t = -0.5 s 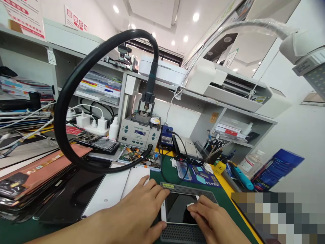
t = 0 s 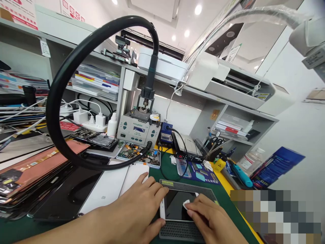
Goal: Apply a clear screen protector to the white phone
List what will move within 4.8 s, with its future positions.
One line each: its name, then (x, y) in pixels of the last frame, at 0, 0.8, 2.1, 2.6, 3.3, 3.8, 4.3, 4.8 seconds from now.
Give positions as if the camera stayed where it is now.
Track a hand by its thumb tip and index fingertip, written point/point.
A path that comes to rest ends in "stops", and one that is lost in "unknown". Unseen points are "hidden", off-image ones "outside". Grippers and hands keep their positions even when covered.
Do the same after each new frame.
small white cleaning wipe: (186, 203) (189, 192) (193, 193) (191, 194) hidden hidden (216, 191) (199, 197)
left hand: (164, 221)/(167, 204) (163, 219)/(169, 202) (163, 216)/(168, 186) (162, 217)/(170, 185) (157, 216)/(169, 191) (158, 213)/(166, 187) (161, 214)/(166, 187) (161, 214)/(167, 186)
right hand: (189, 208)/(184, 217) (191, 189)/(186, 193) (199, 192)/(195, 198) (198, 197)/(192, 205) (166, 196)/(158, 198) (176, 209)/(168, 200) (220, 192)/(215, 197) (204, 196)/(198, 199)

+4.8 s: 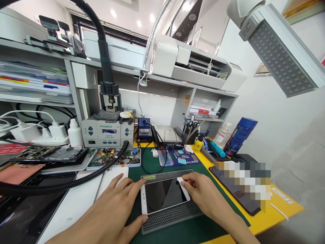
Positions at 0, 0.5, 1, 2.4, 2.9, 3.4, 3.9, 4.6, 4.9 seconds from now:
small white cleaning wipe: (180, 180) (176, 177) (165, 202) (173, 188) (170, 186) (165, 186) (173, 177) (180, 179) (173, 178)
right hand: (183, 178)/(180, 182) (182, 176)/(179, 184) (173, 205)/(167, 216) (179, 186)/(180, 196) (176, 183)/(176, 193) (171, 184)/(172, 193) (178, 176)/(179, 183) (184, 178)/(186, 186) (179, 177)/(179, 184)

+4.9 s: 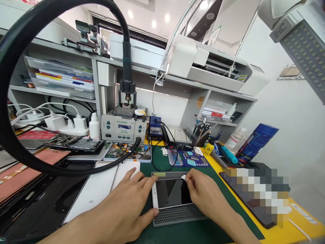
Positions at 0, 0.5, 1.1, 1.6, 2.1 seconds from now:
small white cleaning wipe: (183, 178) (180, 182) (188, 176) (167, 178) (153, 185)
right hand: (189, 178)/(189, 185) (185, 185)/(184, 192) (191, 175)/(192, 183) (174, 178)/(173, 185) (160, 186)/(159, 198)

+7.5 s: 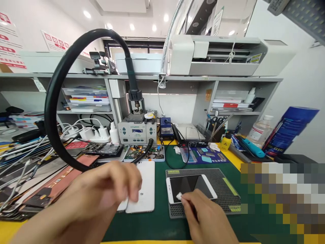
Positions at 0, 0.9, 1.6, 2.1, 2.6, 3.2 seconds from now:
small white cleaning wipe: (179, 197) (167, 179) (177, 184) (182, 199) (175, 193) (176, 177)
left hand: (116, 184)/(119, 194) (153, 168)/(154, 173) (155, 174)/(155, 179) (159, 182)/(158, 186) stops
right hand: (183, 199)/(180, 205) (172, 176)/(171, 187) (182, 181)/(182, 190) (184, 195)/(186, 208) (181, 193)/(179, 204) (181, 177)/(178, 183)

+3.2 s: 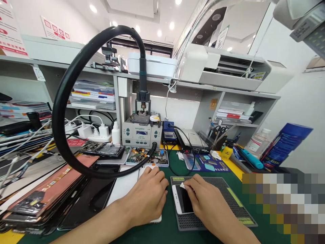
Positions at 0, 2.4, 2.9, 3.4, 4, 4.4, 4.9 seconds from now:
small white cleaning wipe: (182, 185) (221, 201) (231, 216) (225, 206) (222, 209) (222, 213) (220, 204)
right hand: (188, 185)/(184, 191) (229, 199)/(225, 210) (238, 216)/(235, 226) (230, 207)/(227, 217) (232, 213)/(220, 216) (232, 213)/(223, 218) (225, 205)/(226, 215)

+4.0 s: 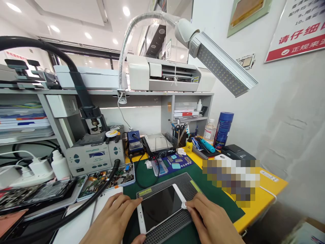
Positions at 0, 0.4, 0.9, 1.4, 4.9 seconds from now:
right hand: (190, 206)/(184, 212) (190, 206)/(186, 214) (186, 200)/(188, 209) (187, 202)/(189, 209) unknown

